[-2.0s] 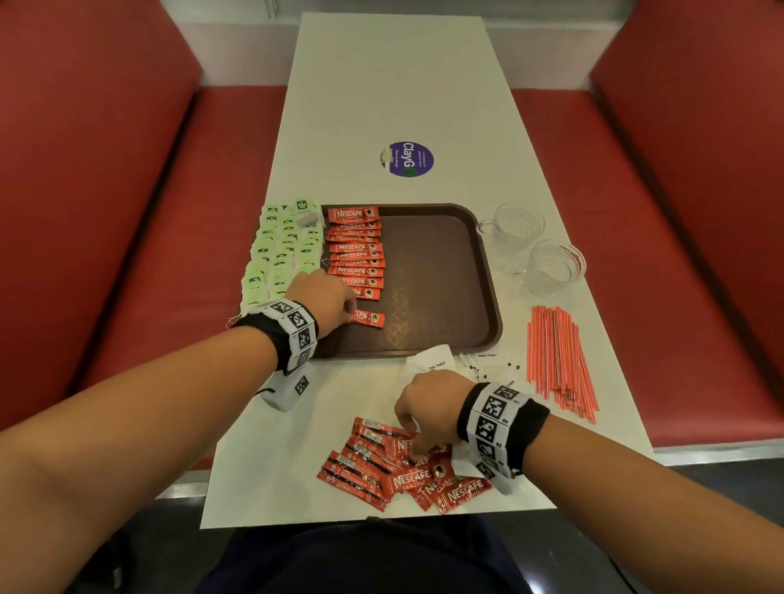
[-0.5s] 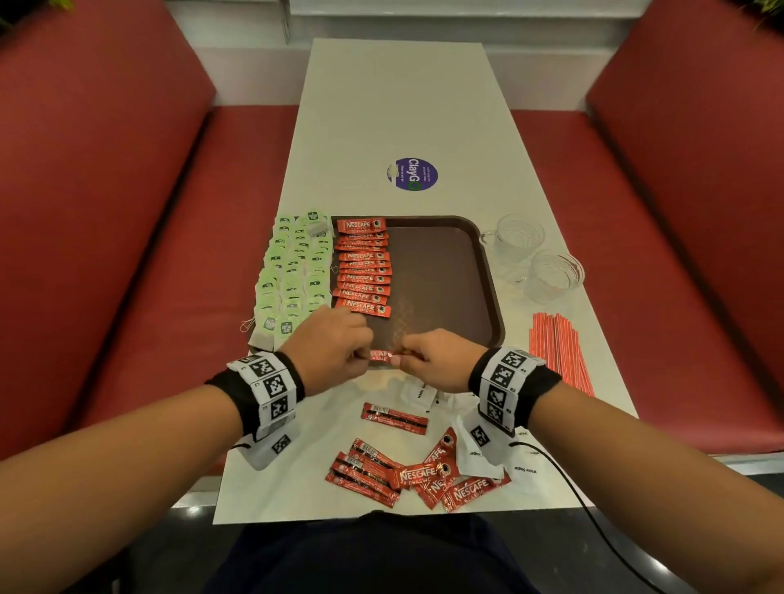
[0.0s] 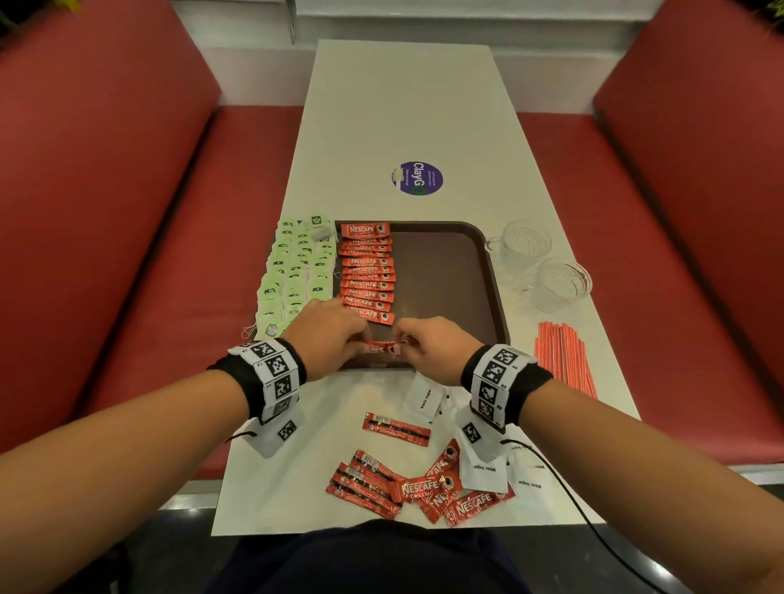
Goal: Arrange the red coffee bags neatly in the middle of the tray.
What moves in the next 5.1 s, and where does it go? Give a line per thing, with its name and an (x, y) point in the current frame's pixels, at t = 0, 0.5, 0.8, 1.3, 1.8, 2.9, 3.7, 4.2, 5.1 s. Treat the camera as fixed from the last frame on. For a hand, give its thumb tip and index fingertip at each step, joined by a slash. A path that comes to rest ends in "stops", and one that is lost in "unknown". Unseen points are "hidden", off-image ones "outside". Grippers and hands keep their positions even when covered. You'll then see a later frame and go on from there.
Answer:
red Nescafe coffee sachet: (380, 348) (375, 337) (378, 324) (387, 322) (386, 316) (373, 331) (369, 325) stops
red Nescafe coffee sachet: (397, 429) (397, 429) (397, 429) (397, 429) (397, 429) (388, 420) (435, 377) (448, 375) (417, 327)
red Nescafe coffee sachet: (424, 487) (424, 487) (424, 487) (424, 487) (424, 487) (424, 487) (424, 487) (432, 472) (372, 342)
left hand: (369, 343)/(369, 340) (367, 346)/(362, 331) (367, 326)/(364, 319) (383, 314)/(389, 306) (382, 322)/(385, 320) (362, 334)/(359, 331) (418, 443)/(406, 424) (416, 477)/(408, 455) (362, 333)/(360, 334)
right hand: (396, 345)/(397, 348) (408, 347)/(391, 338) (401, 342)/(390, 330) (404, 329)/(398, 318) (398, 333)/(392, 316) (387, 430)/(411, 410) (440, 387)/(447, 389) (447, 386)/(453, 385) (419, 340)/(422, 334)

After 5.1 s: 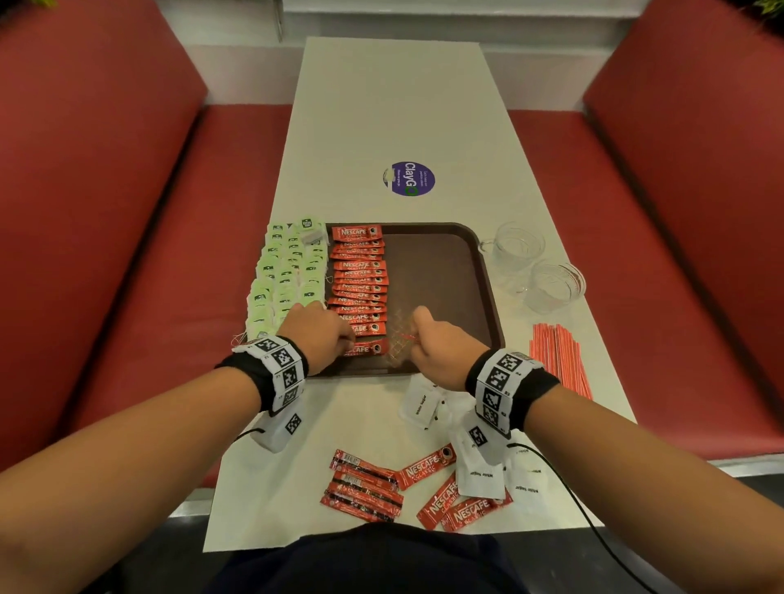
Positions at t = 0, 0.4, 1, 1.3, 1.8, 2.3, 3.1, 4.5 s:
red Nescafe coffee sachet: (410, 334) (397, 336) (379, 328) (366, 353) (371, 352) (364, 353) (364, 353) hidden
red Nescafe coffee sachet: (426, 467) (426, 467) (426, 467) (426, 467) (414, 473) (401, 456) (389, 389) (393, 356)
red Nescafe coffee sachet: (365, 468) (365, 468) (365, 468) (365, 468) (365, 468) (365, 468) (374, 411) (371, 349)
left hand: (356, 339)/(353, 340) (362, 346)/(360, 337) (386, 337)/(375, 340) (355, 346)/(354, 348) (364, 352)/(362, 344) (382, 372)/(375, 373) (359, 412)/(357, 411) (367, 346)/(359, 337)
right hand: (413, 345)/(416, 339) (409, 338)/(408, 339) (386, 342)/(382, 339) (394, 364)/(382, 331) (416, 472)/(412, 445) (403, 455)/(407, 447) (387, 393)/(385, 390) (410, 357)/(407, 355)

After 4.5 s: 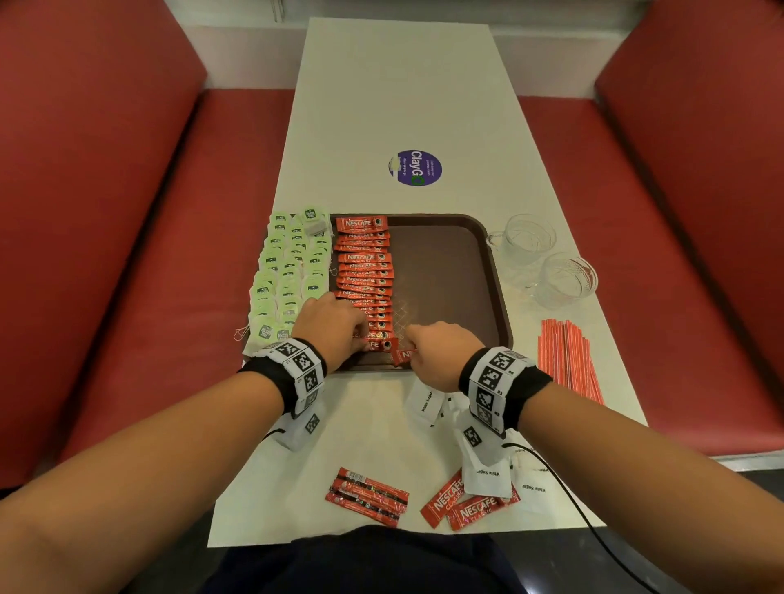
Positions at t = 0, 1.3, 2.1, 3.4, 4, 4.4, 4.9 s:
red Nescafe coffee sachet: (399, 352) (367, 353) (363, 353) hidden hidden hidden hidden
red Nescafe coffee sachet: (371, 489) (371, 489) (382, 491) (364, 364) (371, 349) (370, 347) (368, 343)
red Nescafe coffee sachet: (446, 498) (446, 498) (433, 478) (388, 359) (400, 337) (389, 337) (369, 355)
red Nescafe coffee sachet: (480, 507) (480, 507) (480, 507) (480, 507) (480, 507) (480, 507) (407, 435)
left hand: (372, 341)/(364, 331) (356, 342)/(340, 340) (372, 511)/(378, 469) (356, 357)/(359, 355) (365, 345)/(362, 338) (387, 345)/(384, 333) (360, 348)/(356, 345)
right hand: (416, 353)/(413, 351) (432, 436)/(425, 407) (450, 489)/(437, 459) (387, 360)/(389, 367) (414, 340)/(413, 343) (396, 341)/(396, 339) (404, 438)/(420, 414)

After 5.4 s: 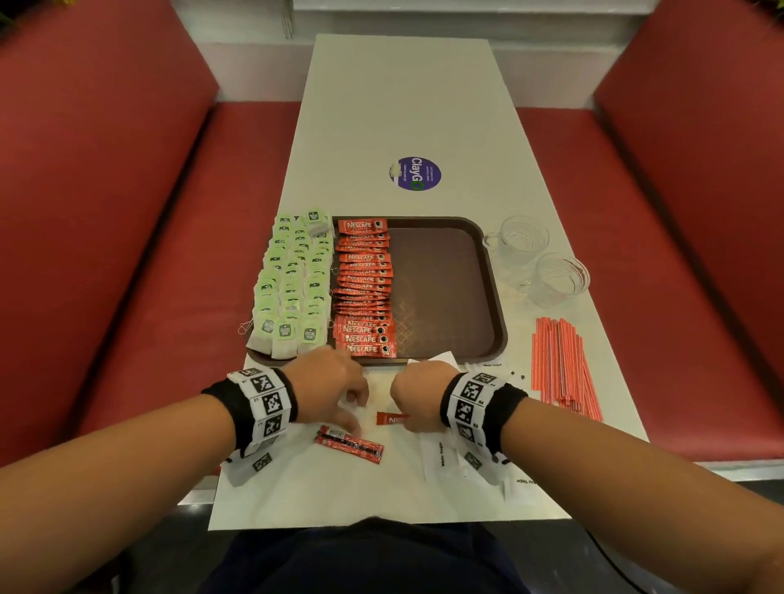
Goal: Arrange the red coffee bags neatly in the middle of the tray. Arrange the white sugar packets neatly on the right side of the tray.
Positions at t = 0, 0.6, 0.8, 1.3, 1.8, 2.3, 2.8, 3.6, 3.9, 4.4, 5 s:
red Nescafe coffee sachet: (349, 443) (370, 370) (369, 357) (371, 351) (376, 351) (369, 344) (369, 344) hidden hidden hidden hidden
red Nescafe coffee sachet: (392, 418) (387, 366) (387, 357) (407, 335) (394, 343) (380, 333) (369, 351) hidden hidden hidden hidden
left hand: (367, 434)/(363, 406) (365, 384)/(362, 380) (369, 366)/(361, 359) (360, 344)/(360, 340) (376, 340)/(372, 329) (368, 335)/(369, 334) (353, 343)/(353, 340) (420, 372)/(427, 347) (427, 369)/(424, 356) (428, 373)/(424, 369) (426, 394)/(432, 367)
right hand: (407, 416)/(418, 409) (387, 373)/(388, 374) (378, 365)/(391, 372) (405, 340)/(410, 334) (398, 345)/(401, 343) (381, 341)/(390, 338) (411, 355)/(401, 349) (442, 379)/(447, 355) (445, 380)/(448, 355) (441, 375)/(445, 355) (439, 384)/(444, 362)

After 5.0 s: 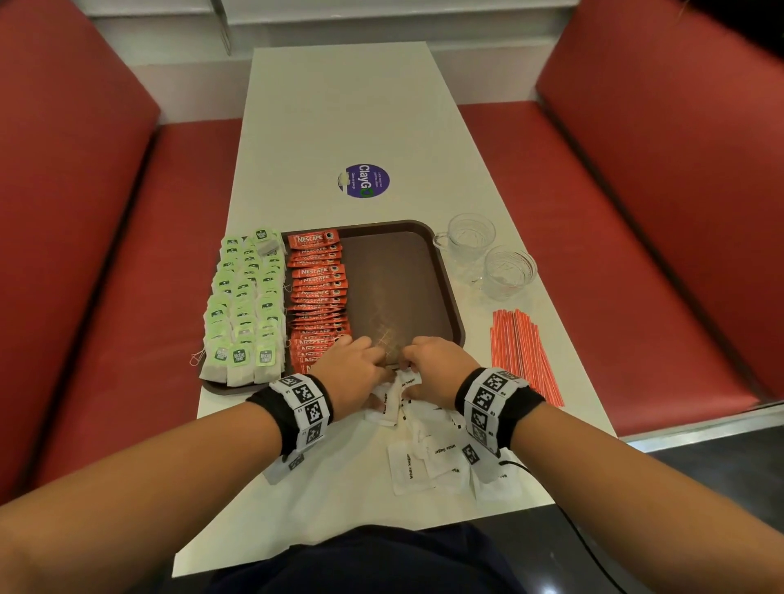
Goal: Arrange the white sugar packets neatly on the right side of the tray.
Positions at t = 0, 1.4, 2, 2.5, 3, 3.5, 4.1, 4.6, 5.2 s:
white sugar packet: (393, 398) (401, 390) (388, 370) (361, 332) (368, 265) (359, 233) (360, 235) stops
white sugar packet: (408, 378) (423, 360) (409, 355) (385, 324) (367, 285) (390, 266) (382, 261) (382, 254) (361, 238)
white sugar packet: hidden (426, 358) (415, 351) (405, 314) (393, 277) (400, 252) (402, 248) (407, 244) (411, 245)
left hand: (389, 402)/(393, 374) (394, 409)/(414, 370) (386, 382)/(382, 364) (359, 331)/(374, 309) (367, 274)/(365, 260) (348, 234)/(346, 232) (359, 248)/(356, 242) (393, 219)/(377, 239) (360, 243)/(354, 230)
right hand: (400, 391)/(404, 367) (419, 360)/(421, 360) (408, 365)/(410, 364) (396, 328)/(405, 328) (380, 277)/(377, 276) (398, 264)/(386, 259) (391, 254)/(386, 251) (393, 247)/(400, 246) (405, 247)/(404, 246)

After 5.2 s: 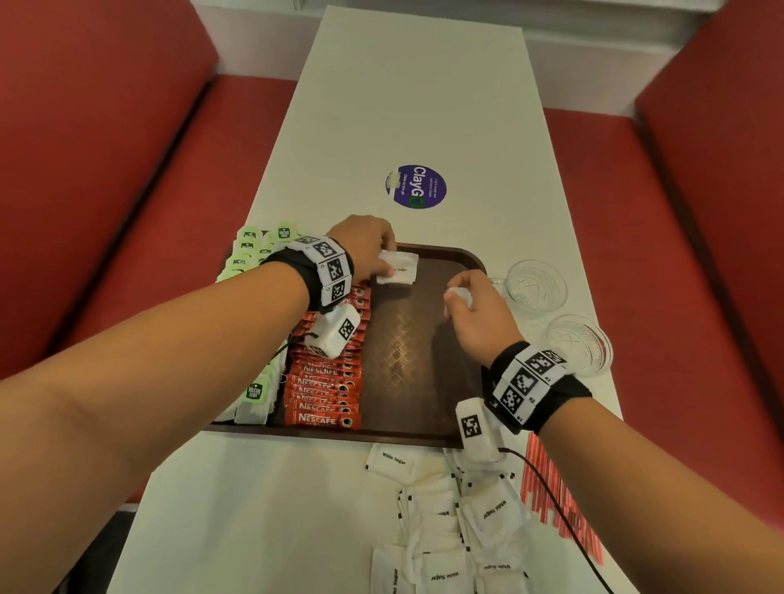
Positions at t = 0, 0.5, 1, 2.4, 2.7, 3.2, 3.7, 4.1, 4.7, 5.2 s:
white sugar packet: (458, 296) (450, 313) (440, 313) (416, 281) (398, 280) (398, 280) (398, 280) (398, 280) (398, 280) hidden
white sugar packet: hidden hidden hidden hidden hidden (441, 496) (422, 401) (419, 366) (396, 286) (405, 289)
white sugar packet: hidden hidden hidden (467, 463) (481, 483) (473, 482) (477, 422) (459, 369) (456, 334) (449, 323)
left hand: (395, 270)/(391, 252) (393, 267)/(387, 241) (446, 263)/(434, 280) (426, 290)/(426, 277) (466, 423)/(458, 415) (438, 517)/(426, 490) (421, 416)/(442, 392) (415, 365)/(414, 364) (393, 273)/(388, 272) (398, 283)/(403, 280)
right hand: (449, 292)/(448, 289) (443, 303)/(448, 312) (439, 315)/(446, 294) (451, 481)/(459, 450) (477, 525)/(476, 469) (479, 486)/(481, 482) (456, 437)/(450, 407) (431, 365)/(437, 370) (452, 335)/(454, 339) (452, 321)/(454, 321)

